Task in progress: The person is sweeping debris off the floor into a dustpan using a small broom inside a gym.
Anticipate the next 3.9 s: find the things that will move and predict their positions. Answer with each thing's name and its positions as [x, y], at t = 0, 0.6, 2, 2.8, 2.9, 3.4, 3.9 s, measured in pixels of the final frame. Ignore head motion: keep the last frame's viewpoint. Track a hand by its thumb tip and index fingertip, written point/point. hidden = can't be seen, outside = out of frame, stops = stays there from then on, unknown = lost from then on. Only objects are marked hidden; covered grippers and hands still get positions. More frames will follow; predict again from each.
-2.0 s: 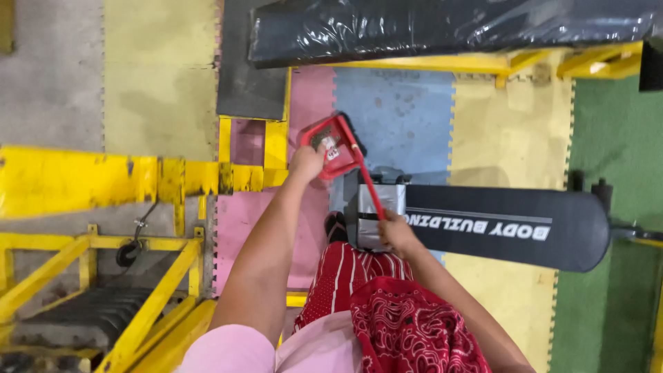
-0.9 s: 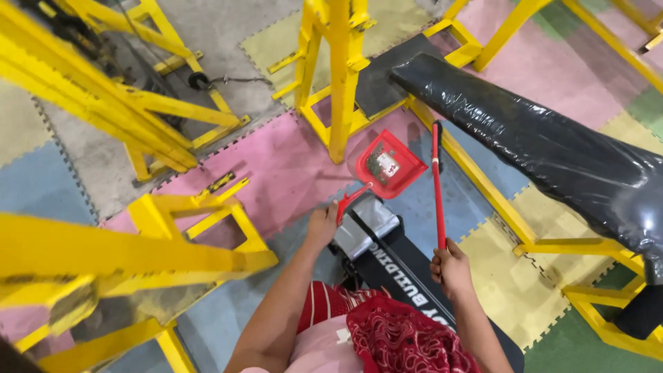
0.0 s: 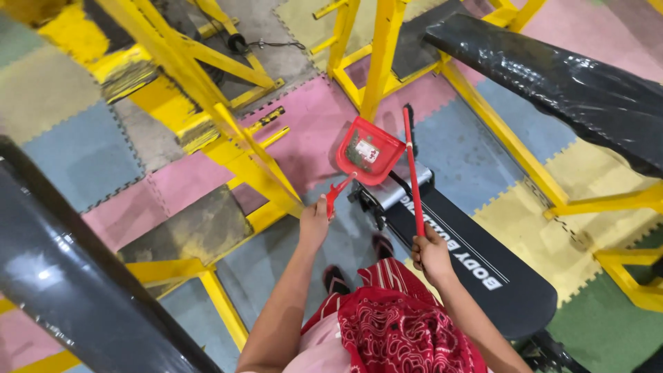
red long-handled dustpan: [367, 153] [351, 182] [323, 347] [308, 360] [307, 355] [305, 339] [300, 327]
small red broom with black bristles: [412, 166] [394, 171] [361, 304] [337, 339] [333, 335] [295, 267] [308, 281]
left hand: [322, 195]/[332, 214] [323, 234]/[339, 246] outside outside outside outside outside
right hand: [416, 238]/[420, 221] [428, 230]/[422, 220] [413, 297]/[420, 300] [405, 348]/[391, 333] [401, 336]/[387, 323] [345, 271]/[348, 272] [352, 245]/[347, 248]

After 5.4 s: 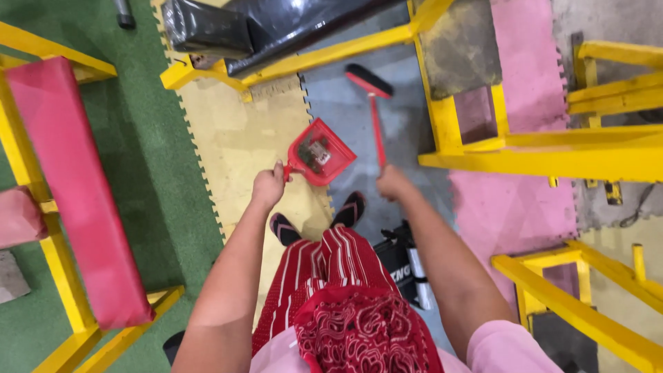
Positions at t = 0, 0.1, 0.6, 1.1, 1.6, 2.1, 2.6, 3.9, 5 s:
red long-handled dustpan: [318, 154] [317, 157] [290, 170] [238, 195] [229, 195] [210, 188] [212, 192] [197, 214] [161, 222]
small red broom with black bristles: [375, 114] [357, 132] [359, 150] [310, 171] [259, 192] [217, 135] [240, 170] [228, 199] [161, 211]
left hand: [280, 162]/[288, 182] [283, 161]/[288, 182] [233, 200]/[242, 215] [205, 211]/[219, 226] [195, 217]/[208, 231] [188, 242]/[210, 246] [203, 238]/[227, 237] [177, 228]/[191, 246] [126, 273]/[148, 278]
right hand: [380, 182]/[380, 181] [373, 202]/[374, 190] [422, 208]/[411, 199] [320, 235]/[321, 233] [302, 237]/[300, 228] [281, 147]/[275, 144] [297, 186]/[286, 174] [285, 232]/[285, 224] [220, 247]/[218, 230]

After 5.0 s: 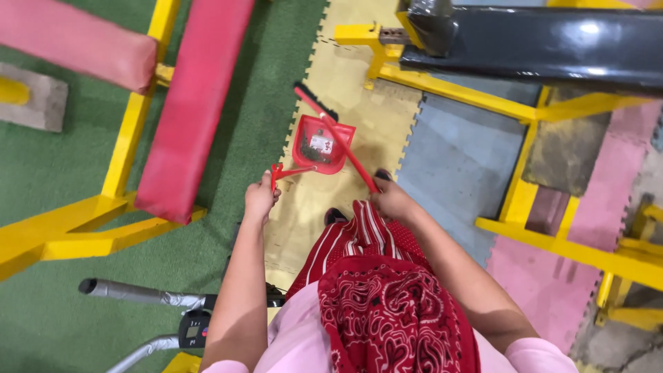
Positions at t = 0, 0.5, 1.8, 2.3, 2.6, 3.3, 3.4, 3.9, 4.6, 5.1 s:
red long-handled dustpan: [321, 146] [272, 99] [228, 34] [220, 36] [218, 40] outside outside outside outside outside
small red broom with black bristles: [338, 138] [312, 59] [260, 28] outside [262, 41] outside outside outside outside outside
left hand: [266, 171]/[277, 187] [236, 134]/[248, 152] [195, 36]/[202, 63] [190, 37]/[202, 60] [188, 43]/[198, 66] outside/[208, 20] outside/[212, 5] outside outside outside
right hand: [372, 197]/[369, 181] [355, 117]/[349, 111] [269, 96]/[274, 78] [287, 33]/[289, 31] [265, 94]/[275, 95] [270, 9]/[269, 11] outside outside outside outside

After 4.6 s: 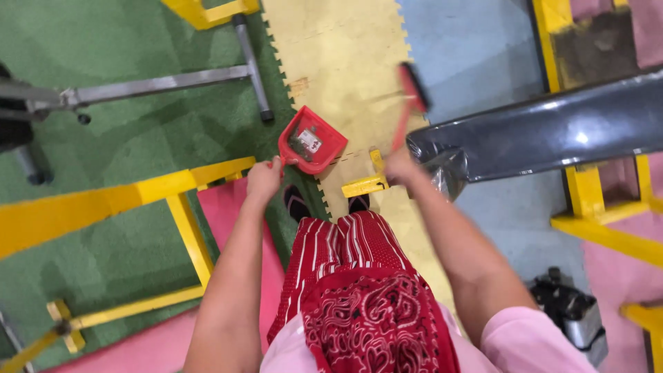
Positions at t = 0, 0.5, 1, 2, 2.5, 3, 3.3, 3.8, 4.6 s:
red long-handled dustpan: [310, 142] [290, 142] [251, 149] [244, 153] [248, 144] [271, 68] [288, 26] [304, 21] [303, 10]
small red broom with black bristles: [406, 112] [324, 136] [372, 135] [328, 145] [265, 130] [351, 62] [420, 19] [433, 14] [447, 56]
left hand: [279, 156]/[280, 175] [255, 142]/[257, 163] [234, 145]/[230, 158] [222, 144]/[221, 164] [213, 135]/[216, 154] [231, 95]/[236, 118] [259, 50]/[261, 77] [269, 25]/[266, 51] [280, 2]/[273, 29]
right hand: [384, 169]/[385, 172] [376, 207]/[370, 198] [362, 176]/[358, 178] [315, 209]/[325, 200] [310, 186]/[315, 186] [371, 131]/[369, 129] [430, 93]/[426, 88] [423, 76]/[421, 80] [441, 122]/[440, 123]

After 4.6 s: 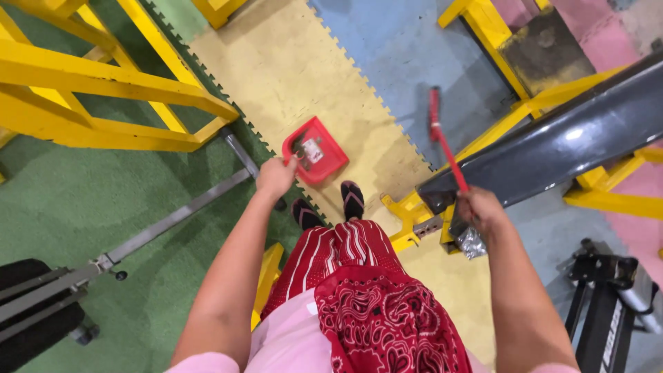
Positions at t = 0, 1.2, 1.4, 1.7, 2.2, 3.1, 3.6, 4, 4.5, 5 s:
red long-handled dustpan: [314, 152] [382, 90] [407, 58] [419, 39] [409, 34] outside outside outside outside outside
small red broom with black bristles: [441, 137] [483, 76] [531, 62] [493, 49] [436, 47] [338, 17] outside [316, 4] outside outside
left hand: [295, 155]/[293, 174] [340, 94]/[336, 114] [365, 67]/[362, 90] [390, 51]/[384, 77] [373, 37]/[368, 62] outside/[295, 9] outside outside outside outside
right hand: [459, 193]/[457, 192] [483, 144]/[480, 134] [528, 114]/[521, 110] [474, 107]/[471, 112] [480, 114]/[472, 111] [334, 76]/[334, 66] [420, 37]/[422, 38] [321, 55]/[324, 55] outside outside

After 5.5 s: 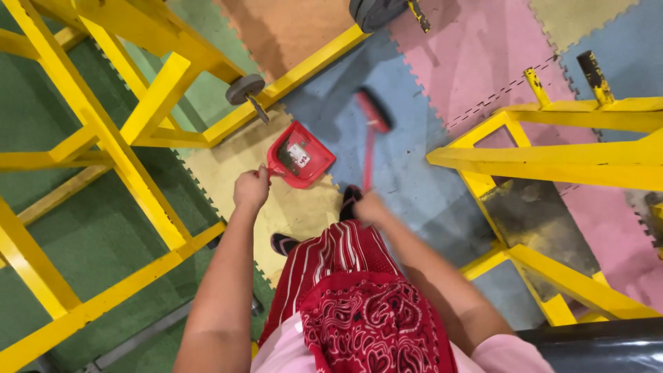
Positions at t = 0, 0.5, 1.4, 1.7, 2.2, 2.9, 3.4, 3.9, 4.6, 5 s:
red long-handled dustpan: [299, 156] [288, 158] [209, 177] [206, 182] [209, 188] [218, 237] [227, 276] [213, 276] [176, 264] [165, 264]
small red broom with black bristles: [371, 135] [341, 145] [236, 181] [273, 179] [260, 190] [368, 247] [324, 238] [259, 268] [228, 247] [194, 256]
left hand: [264, 164]/[268, 183] [241, 171]/[245, 189] [173, 183]/[182, 198] [176, 183]/[184, 200] [180, 190]/[189, 210] [178, 256]/[188, 269] [193, 279]/[201, 293] [172, 286]/[182, 298] [154, 279]/[167, 289] [143, 286]/[161, 297]
right hand: [359, 208]/[361, 206] [394, 207]/[389, 200] [253, 250]/[260, 223] [313, 254]/[315, 235] [262, 256]/[274, 238] [394, 298]/[396, 302] [324, 291]/[325, 290] [319, 327]/[314, 311] [247, 311]/[251, 292] [246, 315]/[248, 290]

